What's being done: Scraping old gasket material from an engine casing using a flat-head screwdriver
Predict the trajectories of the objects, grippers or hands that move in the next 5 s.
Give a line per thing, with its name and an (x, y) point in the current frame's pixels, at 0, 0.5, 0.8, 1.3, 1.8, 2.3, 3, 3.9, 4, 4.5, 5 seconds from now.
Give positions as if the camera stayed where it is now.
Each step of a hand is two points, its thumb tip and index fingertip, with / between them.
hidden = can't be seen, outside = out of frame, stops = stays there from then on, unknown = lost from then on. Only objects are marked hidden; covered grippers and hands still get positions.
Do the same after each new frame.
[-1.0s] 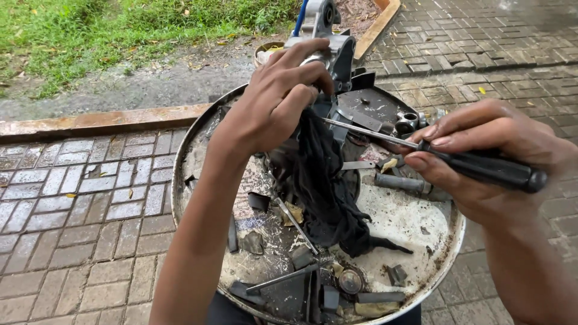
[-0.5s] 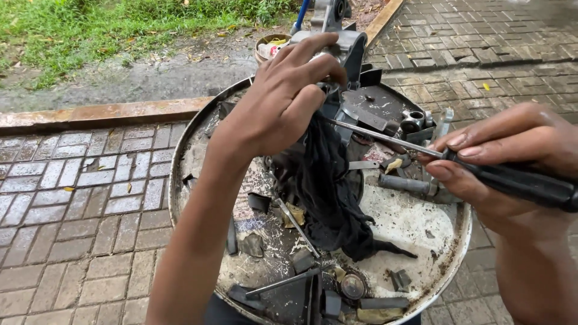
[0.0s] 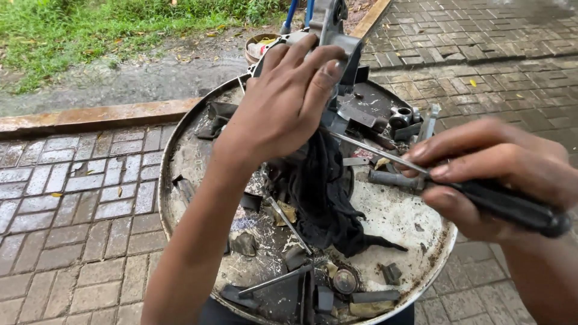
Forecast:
black-handled flat-head screwdriver: (439, 181) (466, 151) (431, 163) (467, 185) (424, 186) (409, 177) (413, 183) (432, 179) (432, 174) (433, 170) (418, 169)
grey metal engine casing: (312, 86) (317, 83) (315, 86) (322, 83) (320, 82) (312, 76) (309, 77) (324, 84) (324, 83) (323, 80) (321, 77)
left hand: (333, 72)/(344, 54) (351, 74)/(352, 57) (346, 75)/(351, 57) (349, 76)/(353, 57) (340, 75)/(347, 56) (325, 66)/(335, 48) (333, 66)/(337, 51) (348, 67)/(351, 52) (344, 73)/(349, 52) (340, 70)/(344, 50) (332, 68)/(338, 48)
right hand: (427, 193)/(438, 174) (460, 165)/(502, 154) (446, 189)/(457, 159) (487, 208)/(509, 189) (436, 202)/(458, 186) (422, 194)/(442, 180) (423, 206)/(446, 195) (444, 203)/(454, 189) (447, 193)/(453, 199) (446, 189)/(458, 179) (433, 189)/(450, 175)

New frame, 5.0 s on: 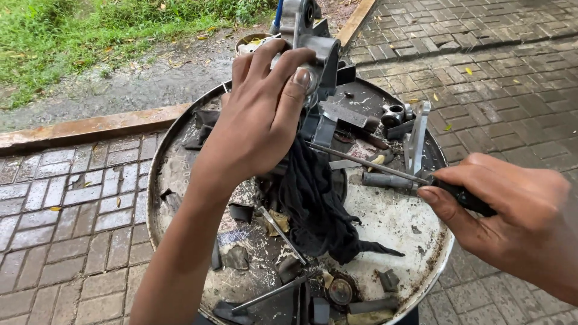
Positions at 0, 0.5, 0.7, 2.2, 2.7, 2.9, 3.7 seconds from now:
black-handled flat-head screwdriver: (406, 177) (398, 184) (400, 181) (402, 177) (384, 175) (377, 164) (385, 166)
grey metal engine casing: (296, 88) (293, 84) (295, 84) (295, 92) (285, 90) (277, 85) (273, 85)
left hand: (304, 79)/(313, 55) (296, 78)/(310, 55) (298, 78)/(310, 54) (289, 87)/(303, 60) (277, 79)/(290, 54) (259, 73)/(278, 48) (267, 78)/(277, 47)
right hand: (422, 198)/(440, 182) (409, 200)/(429, 175) (413, 218)/(425, 174) (425, 218)/(416, 177) (410, 186)/(405, 191) (407, 188)/(403, 147) (406, 192)/(433, 193)

